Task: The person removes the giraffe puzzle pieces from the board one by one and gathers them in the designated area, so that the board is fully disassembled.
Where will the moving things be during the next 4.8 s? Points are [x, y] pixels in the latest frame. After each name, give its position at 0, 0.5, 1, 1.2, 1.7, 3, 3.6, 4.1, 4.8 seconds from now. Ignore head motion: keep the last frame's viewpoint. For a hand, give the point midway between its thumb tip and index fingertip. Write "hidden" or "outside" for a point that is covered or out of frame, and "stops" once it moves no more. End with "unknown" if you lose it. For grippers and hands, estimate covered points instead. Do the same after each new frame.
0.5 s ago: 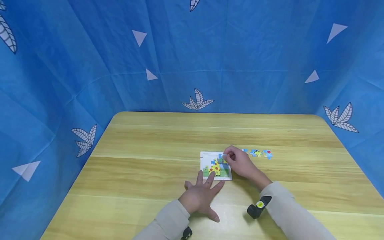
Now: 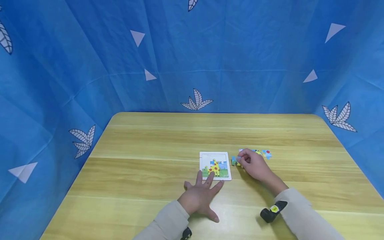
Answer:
blue puzzle piece with small yellow patch: [235, 161] [244, 163] stops
right hand: [239, 158] [247, 160] [247, 159] [247, 159] [246, 159] [241, 154] [224, 156] [216, 158] [216, 160]

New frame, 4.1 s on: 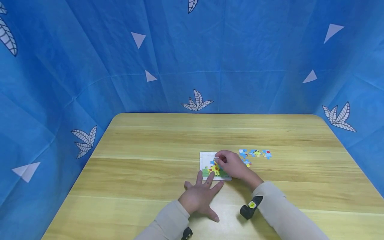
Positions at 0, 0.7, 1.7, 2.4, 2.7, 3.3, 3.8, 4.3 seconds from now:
yellow giraffe body puzzle piece: [214, 165] [214, 165] [214, 164] [215, 164] [218, 162] [231, 161] [242, 162] [255, 164]
right hand: [216, 159] [216, 160] [216, 159] [215, 161] [218, 158] [230, 156] [242, 155] [255, 157]

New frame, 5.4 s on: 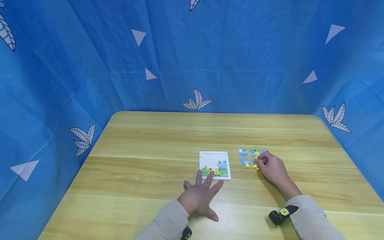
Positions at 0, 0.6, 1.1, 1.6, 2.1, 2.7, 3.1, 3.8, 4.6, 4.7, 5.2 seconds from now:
right hand: [257, 159] [257, 160] [258, 160] [258, 159] [256, 156] [245, 155] [235, 156] [221, 161] stops

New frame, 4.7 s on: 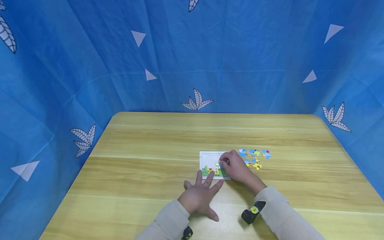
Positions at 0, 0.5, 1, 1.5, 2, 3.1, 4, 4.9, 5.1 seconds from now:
light blue puzzle piece: [221, 164] [222, 164] [221, 164] [221, 162] [229, 157] [263, 157] [269, 162] stops
right hand: [221, 162] [221, 161] [221, 162] [222, 160] [232, 154] [263, 153] [270, 158] stops

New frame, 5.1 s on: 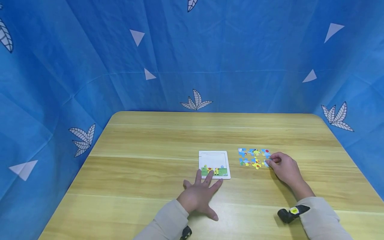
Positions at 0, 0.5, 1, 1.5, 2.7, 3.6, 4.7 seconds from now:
right hand: [269, 158] [270, 157] [259, 152] [241, 153] [212, 162] [209, 165] [208, 166]

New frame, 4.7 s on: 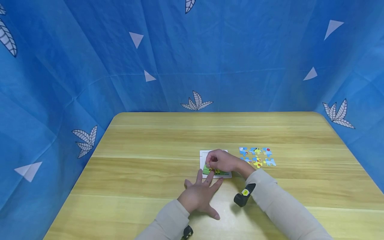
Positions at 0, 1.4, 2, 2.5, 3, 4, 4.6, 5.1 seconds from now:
green corner puzzle piece with yellow patch: [207, 169] [207, 167] [213, 162] [224, 161] [237, 165] [248, 171] stops
right hand: [208, 165] [207, 165] [212, 158] [223, 156] [237, 160] [247, 167] stops

